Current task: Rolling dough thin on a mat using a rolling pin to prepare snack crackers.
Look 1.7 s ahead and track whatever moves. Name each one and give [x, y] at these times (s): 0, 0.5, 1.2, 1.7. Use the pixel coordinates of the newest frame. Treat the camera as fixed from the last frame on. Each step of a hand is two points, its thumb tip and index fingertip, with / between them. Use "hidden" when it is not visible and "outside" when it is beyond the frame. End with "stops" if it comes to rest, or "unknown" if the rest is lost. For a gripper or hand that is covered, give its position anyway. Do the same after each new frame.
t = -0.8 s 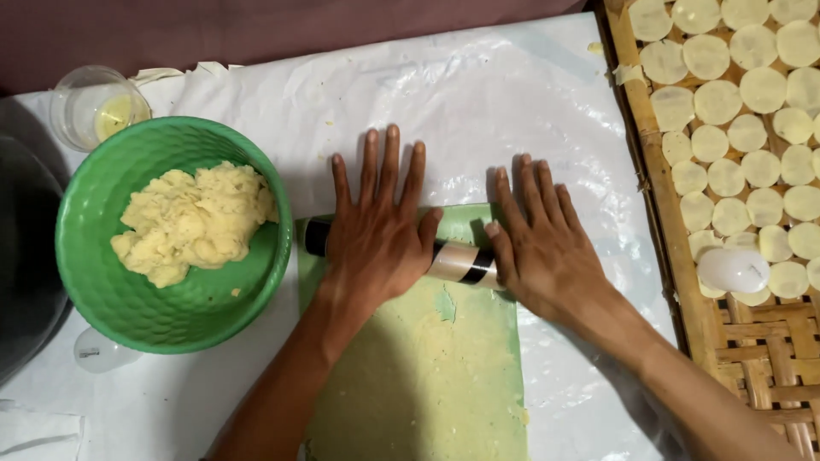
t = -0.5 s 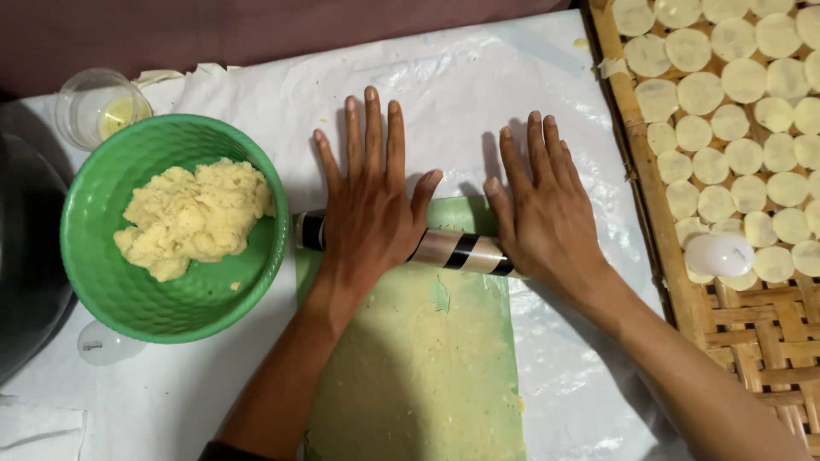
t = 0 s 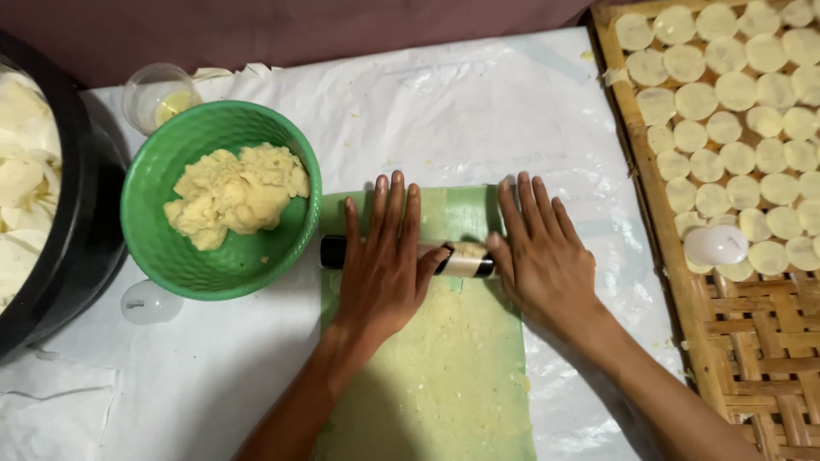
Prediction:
black and tan striped rolling pin: [454, 259] [455, 227] [454, 309] [465, 315]
left hand: [446, 250]/[415, 186] [440, 240]/[447, 205] [437, 323]/[427, 286] [452, 342]/[433, 282]
right hand: [489, 240]/[504, 183] [504, 236]/[520, 200] [488, 321]/[506, 265] [496, 347]/[515, 289]

